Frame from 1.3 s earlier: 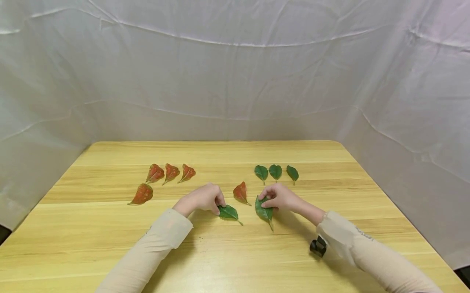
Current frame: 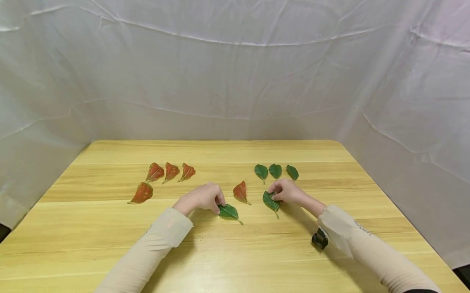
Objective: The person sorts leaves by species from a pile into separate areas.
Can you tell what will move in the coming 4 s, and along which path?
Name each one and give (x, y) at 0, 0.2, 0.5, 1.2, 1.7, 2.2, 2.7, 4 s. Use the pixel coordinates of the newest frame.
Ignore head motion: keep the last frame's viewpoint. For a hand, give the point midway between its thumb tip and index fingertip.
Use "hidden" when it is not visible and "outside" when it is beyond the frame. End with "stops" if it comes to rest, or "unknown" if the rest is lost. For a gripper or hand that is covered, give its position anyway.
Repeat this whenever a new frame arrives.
left hand: (224, 210) (223, 209) (223, 209) (224, 202) (224, 200) (226, 197) (229, 193) (243, 185)
right hand: (272, 196) (272, 197) (272, 197) (266, 195) (257, 202) (245, 210) (240, 215) (239, 218)

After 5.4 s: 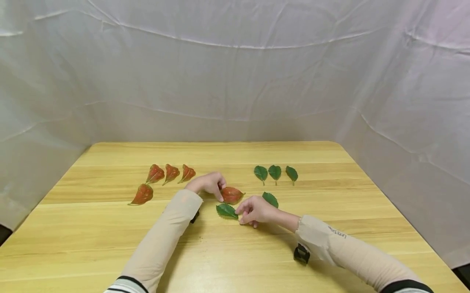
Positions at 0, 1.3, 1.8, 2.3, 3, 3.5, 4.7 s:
red leaf: (231, 195) (215, 185) (203, 180) (186, 178) (162, 190) (157, 195) (157, 194)
left hand: (222, 195) (215, 178) (202, 175) (186, 174) (164, 183) (162, 186) (169, 176)

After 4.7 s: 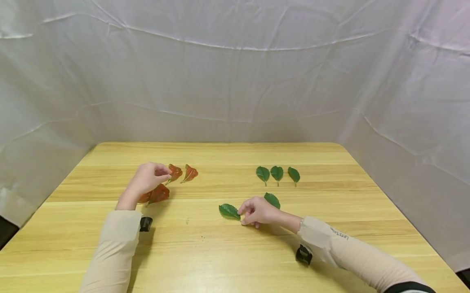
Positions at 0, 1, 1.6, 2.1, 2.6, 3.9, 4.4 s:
green leaf: (230, 212) (230, 212) (230, 212) (230, 212) (231, 211) (237, 212) (247, 203)
left hand: (172, 176) (164, 188) (162, 192) stops
right hand: (242, 220) (241, 219) (242, 219) (239, 218) (236, 217) (240, 218) (250, 207)

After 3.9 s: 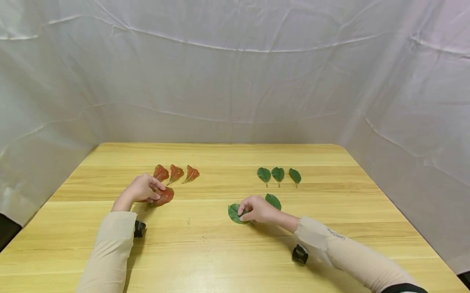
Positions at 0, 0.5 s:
green leaf: (238, 213) (248, 203)
right hand: (242, 218) (251, 208)

